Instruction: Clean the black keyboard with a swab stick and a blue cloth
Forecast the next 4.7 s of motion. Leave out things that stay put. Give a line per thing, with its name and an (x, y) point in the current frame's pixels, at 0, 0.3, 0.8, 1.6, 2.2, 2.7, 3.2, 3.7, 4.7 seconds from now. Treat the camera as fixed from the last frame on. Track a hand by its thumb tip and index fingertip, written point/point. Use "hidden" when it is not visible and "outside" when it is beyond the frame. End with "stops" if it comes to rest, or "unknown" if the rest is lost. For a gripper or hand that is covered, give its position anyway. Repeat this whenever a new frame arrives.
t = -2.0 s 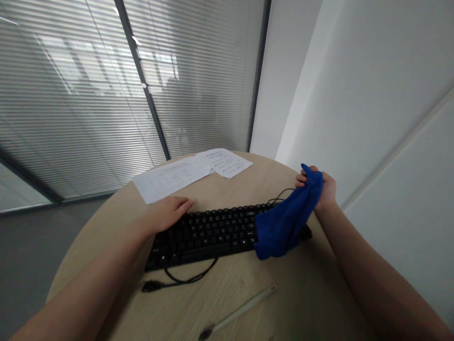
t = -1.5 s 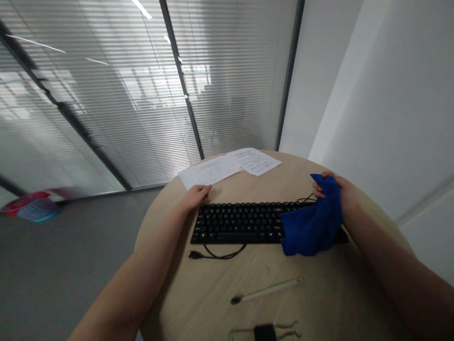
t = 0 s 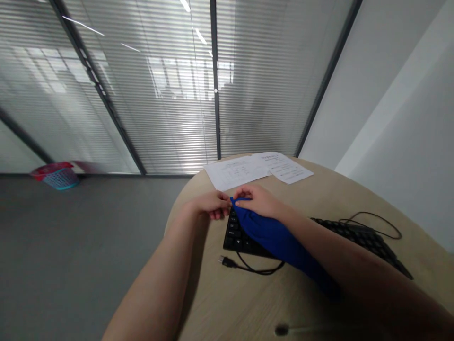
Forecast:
blue cloth: (278, 242) (278, 245) (282, 251) (280, 251) (282, 250) (283, 251) (282, 250) (284, 252) (290, 255)
right hand: (237, 203)/(234, 200) (240, 209)/(233, 206) (237, 217)/(230, 219) (236, 213)/(232, 217) (242, 212)/(240, 216) (242, 216)/(240, 220) (243, 215)/(240, 218) (244, 210)/(245, 214) (250, 216)/(246, 218)

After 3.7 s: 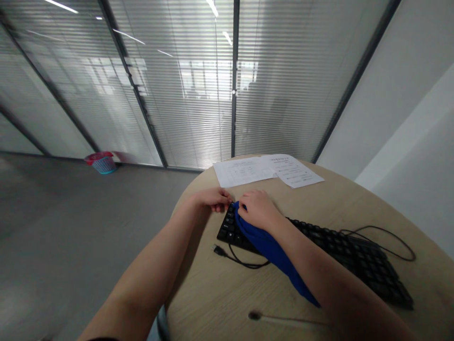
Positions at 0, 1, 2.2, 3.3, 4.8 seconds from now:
right hand: (241, 207)/(242, 211) (246, 214)/(242, 214) (246, 212)/(242, 216) (255, 214)/(242, 201) (254, 211)/(240, 201)

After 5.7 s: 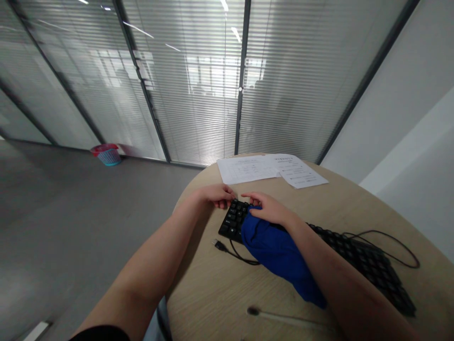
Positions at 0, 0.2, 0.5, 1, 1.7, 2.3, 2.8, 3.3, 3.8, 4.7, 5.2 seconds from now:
blue cloth: (279, 255) (279, 254) (280, 254) (279, 254) (282, 253) (351, 248) (320, 256) (298, 261) (296, 267) stops
left hand: (235, 201)/(234, 203) (235, 202)/(234, 204) (235, 202)/(234, 204) (236, 202)/(234, 203) (240, 193)/(236, 197) (244, 192)/(242, 196) (247, 188)/(246, 197) (249, 185)/(249, 199) (252, 193)/(248, 203) (255, 199)/(248, 206) (255, 199)/(250, 206)
right hand: (251, 211)/(241, 196) (251, 210)/(241, 196) (250, 210)/(241, 195) (251, 210)/(241, 196) (257, 214)/(257, 209) (451, 200)/(390, 199) unknown

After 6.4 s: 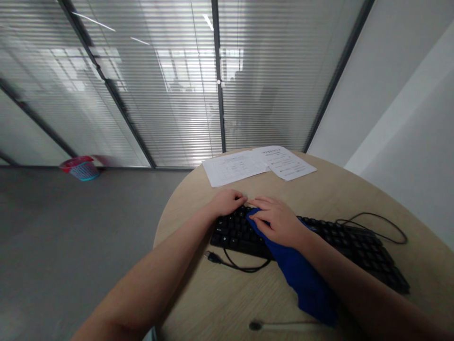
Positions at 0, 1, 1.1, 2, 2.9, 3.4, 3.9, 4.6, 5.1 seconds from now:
blue cloth: (296, 267) (296, 267) (296, 266) (315, 274) (306, 271) (306, 271) (305, 272) (308, 273) (309, 272)
left hand: (246, 199)/(241, 208) (247, 199)/(241, 208) (247, 199)/(241, 208) (247, 199)/(242, 207) (256, 205)/(251, 210) stops
right hand: (256, 218)/(250, 221) (259, 218)/(254, 221) (259, 219)/(254, 224) (287, 228)/(293, 236) (268, 223)/(262, 225) (267, 220)/(261, 221) (265, 222)/(261, 223) (273, 225)/(265, 222) (273, 223)/(267, 221)

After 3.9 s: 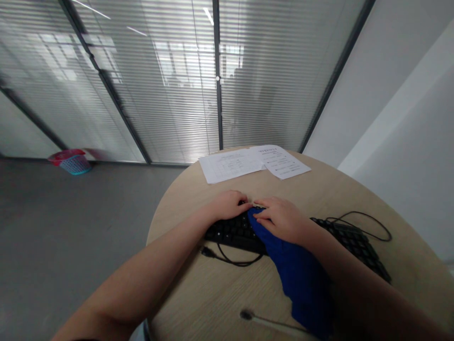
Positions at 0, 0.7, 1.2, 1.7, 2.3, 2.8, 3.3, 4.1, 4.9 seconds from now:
blue cloth: (295, 267) (298, 268) (299, 267) (299, 267) (300, 268) (299, 267) (298, 266) (301, 270) (309, 278)
left hand: (253, 205)/(247, 208) (252, 205)/(247, 208) (253, 204)/(247, 208) (252, 204)/(246, 208) (252, 204)/(246, 208) (252, 204)/(246, 208) (252, 204)/(246, 208) (252, 204)/(246, 207) (256, 215)/(267, 216)
right hand: (259, 219)/(255, 220) (266, 222)/(259, 219) (267, 220)/(260, 218) (266, 221)/(262, 221) (275, 223)/(278, 232) (272, 220)/(268, 221) (272, 221)/(268, 222) (279, 232)/(280, 236) (286, 240)/(278, 232)

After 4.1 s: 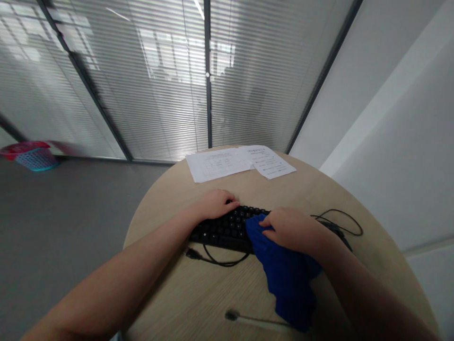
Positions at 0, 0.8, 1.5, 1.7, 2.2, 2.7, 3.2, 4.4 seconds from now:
blue cloth: (284, 268) (292, 275) (288, 270) stops
left hand: (240, 204)/(234, 207) (243, 215)/(253, 216) (244, 217)/(255, 217) stops
right hand: (265, 231)/(266, 235) (271, 239)/(264, 231) (271, 212)/(265, 212) (268, 218)/(262, 218) (265, 217)/(258, 218) (267, 217)/(260, 216) (271, 219)/(269, 224) (271, 220)/(270, 225)

